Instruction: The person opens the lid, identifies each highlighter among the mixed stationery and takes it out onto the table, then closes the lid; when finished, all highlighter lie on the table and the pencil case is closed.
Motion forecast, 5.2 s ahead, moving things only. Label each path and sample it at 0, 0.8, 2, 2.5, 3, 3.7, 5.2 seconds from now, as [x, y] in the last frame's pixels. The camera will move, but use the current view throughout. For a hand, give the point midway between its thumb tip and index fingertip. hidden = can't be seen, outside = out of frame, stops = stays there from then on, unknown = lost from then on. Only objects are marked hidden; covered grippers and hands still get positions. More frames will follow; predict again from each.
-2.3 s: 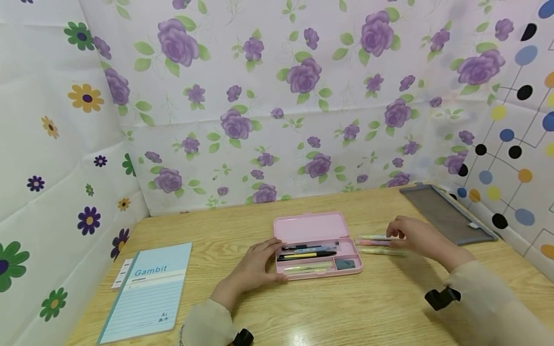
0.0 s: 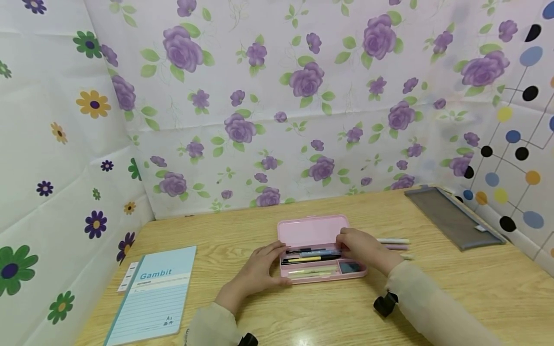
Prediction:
blue highlighter: [319, 252] [327, 249] [365, 240] [384, 248] [392, 256] [391, 260] [393, 263]
right hand: [335, 250] [342, 244] [381, 240] [398, 249] [407, 256] [406, 264] [400, 256]

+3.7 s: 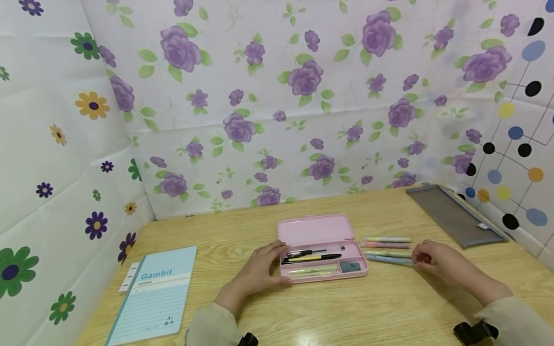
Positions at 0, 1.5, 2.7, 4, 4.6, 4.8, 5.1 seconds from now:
right hand: [406, 263] [401, 255] [340, 259] [318, 274] stops

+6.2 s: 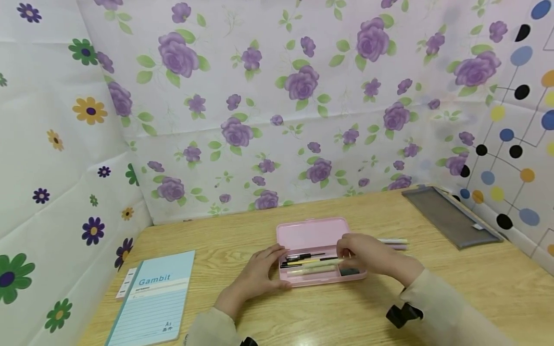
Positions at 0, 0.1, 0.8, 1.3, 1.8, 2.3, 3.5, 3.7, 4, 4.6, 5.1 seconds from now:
pale yellow-green highlighter: [321, 263] [327, 262] [351, 253] [373, 256] [390, 261] [392, 265] [392, 268] [393, 268] [406, 272] stops
right hand: [335, 261] [338, 260] [358, 253] [381, 256] [396, 262] [397, 267] [399, 272] [397, 271] [394, 264] [373, 251] [352, 248]

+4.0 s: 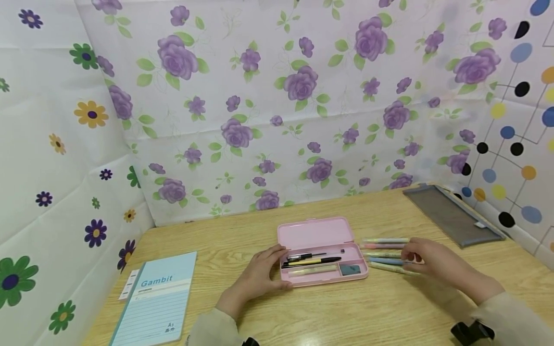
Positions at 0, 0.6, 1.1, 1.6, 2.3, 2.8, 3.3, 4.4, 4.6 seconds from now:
right hand: [395, 263] [374, 251] [353, 248] [334, 257] [322, 266] [321, 268] [320, 268] [321, 267] [324, 265]

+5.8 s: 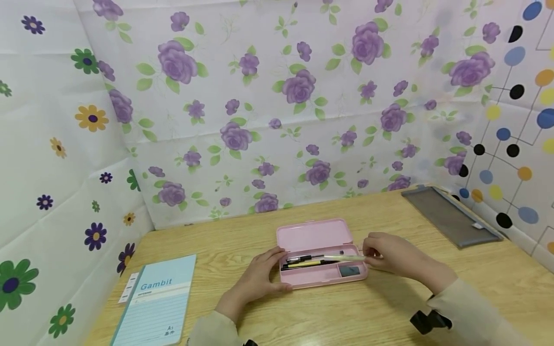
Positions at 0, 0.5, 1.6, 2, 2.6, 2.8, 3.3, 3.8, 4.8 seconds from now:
pale yellow-green highlighter: [345, 258] [365, 260] [392, 272] stops
right hand: [361, 257] [379, 263] [407, 276] [404, 278] [402, 279] [402, 279] [401, 276] [389, 263] [356, 241]

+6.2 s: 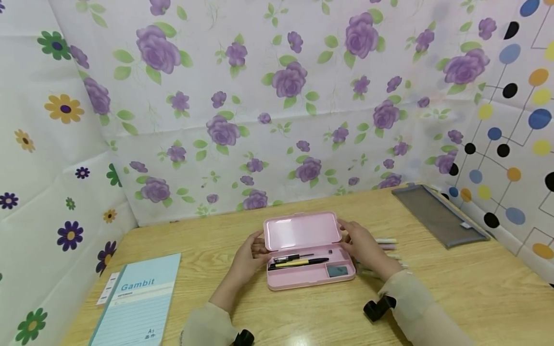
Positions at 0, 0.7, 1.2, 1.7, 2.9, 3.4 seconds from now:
pink pencil case: [308, 253] [309, 251] [309, 252] [309, 256] [309, 264] [310, 265]
left hand: [265, 241] [265, 243] [266, 246] [267, 247] [268, 249] [273, 256]
right hand: [335, 229] [336, 228] [337, 232] [333, 232] [331, 233] [332, 243]

